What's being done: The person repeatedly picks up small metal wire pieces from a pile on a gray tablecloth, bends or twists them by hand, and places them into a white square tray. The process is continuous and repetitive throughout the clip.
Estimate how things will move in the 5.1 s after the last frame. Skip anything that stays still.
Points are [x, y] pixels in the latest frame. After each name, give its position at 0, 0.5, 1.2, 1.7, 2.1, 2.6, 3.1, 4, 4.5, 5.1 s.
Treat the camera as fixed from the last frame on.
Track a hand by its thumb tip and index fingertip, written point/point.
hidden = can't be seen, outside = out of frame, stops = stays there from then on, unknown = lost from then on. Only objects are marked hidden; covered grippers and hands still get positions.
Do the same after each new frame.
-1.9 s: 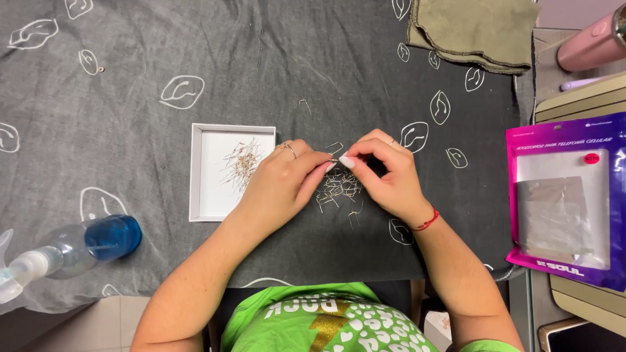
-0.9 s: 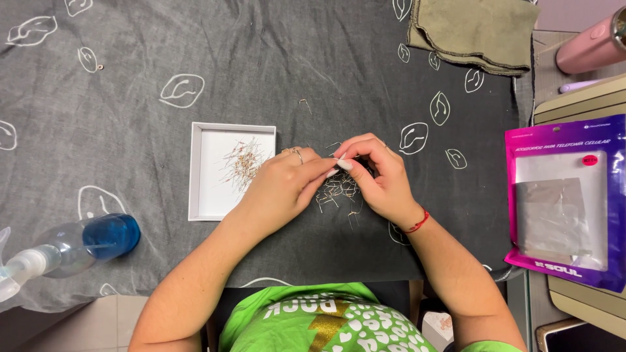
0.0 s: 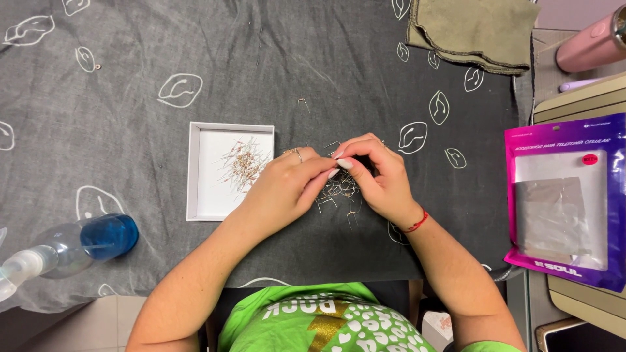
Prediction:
right hand: [341, 158]/[339, 157] [344, 160]/[344, 159] [343, 157]/[344, 158] [345, 160]/[346, 160] [349, 155]/[348, 156] [361, 148]/[353, 154] [351, 154]/[346, 157] [341, 164]/[345, 160] [340, 162]/[346, 162] [345, 157]/[350, 159]

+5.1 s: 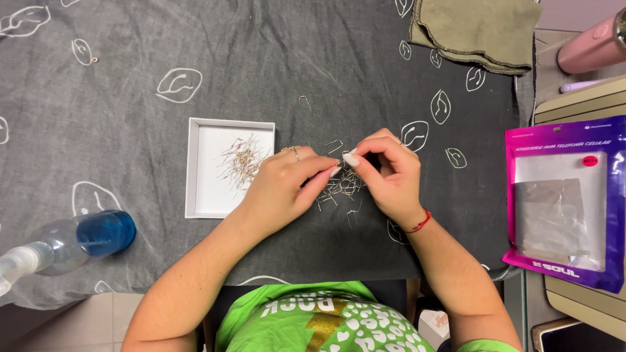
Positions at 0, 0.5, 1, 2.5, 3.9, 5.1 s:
left hand: [329, 169]/[337, 166] [326, 163]/[332, 159] [329, 163]/[335, 156] [327, 167]/[337, 162] [323, 160]/[332, 157] [325, 158]/[329, 154]
right hand: [348, 155]/[353, 157] [378, 132]/[368, 139] [357, 146]/[351, 150] [347, 155]/[349, 155] [356, 151]/[355, 154] [349, 154]/[349, 153]

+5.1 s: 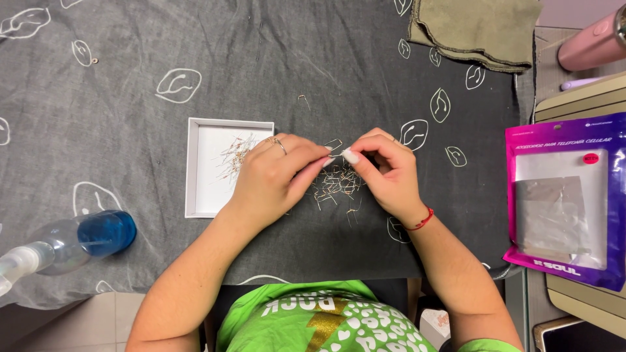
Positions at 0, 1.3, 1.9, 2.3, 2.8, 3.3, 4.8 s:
thin metal wire piece: [336, 156] [337, 155] [256, 143] [239, 142] hidden hidden hidden
thin metal wire piece: [335, 144] [335, 144] [335, 144] [335, 144] [335, 144] [333, 148] [331, 159]
left hand: [324, 158]/[327, 154] [322, 156]/[325, 154] [257, 144]/[247, 140] [231, 141]/[232, 142] [259, 136]/[261, 128] [298, 145]/[298, 142] [321, 160]/[327, 158]
right hand: [348, 153]/[348, 152] [352, 155]/[345, 150] [379, 130]/[361, 137] [371, 131]/[355, 140] [345, 143]/[347, 135] [337, 149]/[344, 144] [336, 163]/[332, 163]

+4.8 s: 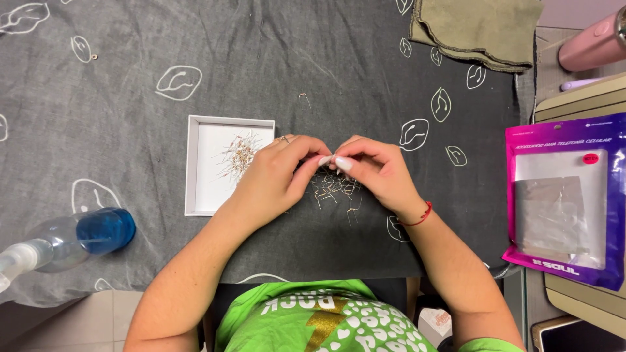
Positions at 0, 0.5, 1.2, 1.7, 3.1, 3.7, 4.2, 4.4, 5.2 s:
thin metal wire piece: [333, 157] [334, 161] [336, 155] [337, 150] [340, 158] [335, 163] [333, 159] [332, 159] [250, 129]
left hand: [322, 158]/[328, 157] [327, 163]/[330, 161] [321, 154]/[322, 153] [321, 157]/[323, 157] [332, 184]/[347, 143] [330, 165]/[337, 152] [326, 156]/[331, 149] [323, 154]/[329, 150] [244, 130]/[246, 126]
right hand: [337, 161]/[333, 162] [346, 165]/[339, 170] [347, 163]/[338, 166] [350, 160]/[341, 158] [341, 157]/[336, 163] [331, 174]/[329, 175] [343, 167]/[327, 176] [340, 169]/[327, 179] [348, 150]/[341, 151]

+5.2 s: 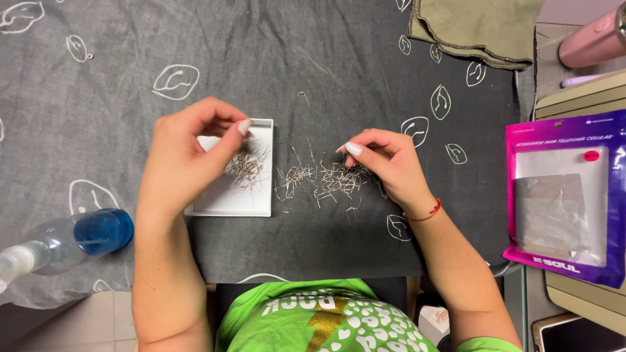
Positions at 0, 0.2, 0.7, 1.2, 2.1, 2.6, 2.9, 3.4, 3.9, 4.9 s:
thin metal wire piece: [250, 125] [246, 140] hidden hidden hidden hidden hidden hidden hidden hidden
thin metal wire piece: hidden hidden hidden hidden [334, 172] [339, 167] [337, 166] [338, 162] [339, 161] [340, 155]
left hand: [244, 127]/[246, 123] [239, 143]/[241, 141] [242, 151]/[243, 142] [270, 132]/[264, 125] [324, 165]/[319, 163] [328, 173]/[340, 162] [329, 169]/[337, 164] [329, 168]/[336, 165] [325, 168]/[335, 164] [326, 164]/[334, 160]
right hand: [349, 147]/[342, 148] [347, 147]/[347, 138] [339, 157]/[348, 147] [341, 175]/[341, 160] [345, 178]/[345, 168] [340, 179]/[346, 166] [336, 182]/[343, 169] [343, 164]/[340, 163] [344, 162]/[345, 161] [344, 156]/[342, 149]

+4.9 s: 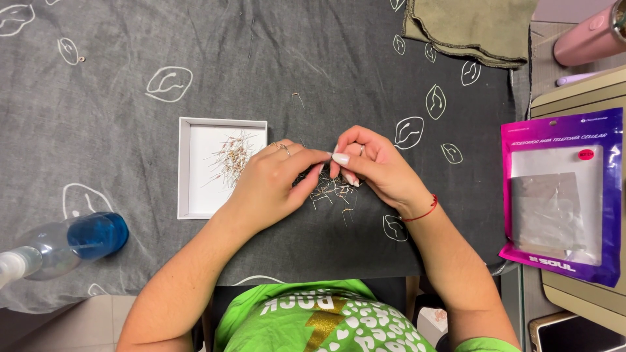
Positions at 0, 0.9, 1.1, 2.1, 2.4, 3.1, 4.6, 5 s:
thin metal wire piece: [333, 155] [329, 161] [329, 163] [327, 170] [326, 164] [330, 154] [332, 166] [331, 166]
left hand: [319, 165]/[327, 160] [316, 164]/[322, 162] [317, 164]/[323, 164] [319, 169]/[319, 171] [316, 162]/[319, 166] [318, 164]/[319, 161] [324, 177]/[336, 167] [322, 176]/[336, 170]
right hand: [337, 157]/[335, 149] [338, 163]/[330, 162] [337, 167]/[329, 167] [333, 178]/[329, 180] [342, 158]/[328, 172] [343, 150]/[341, 146] [335, 163]/[334, 157] [335, 162]/[335, 158]

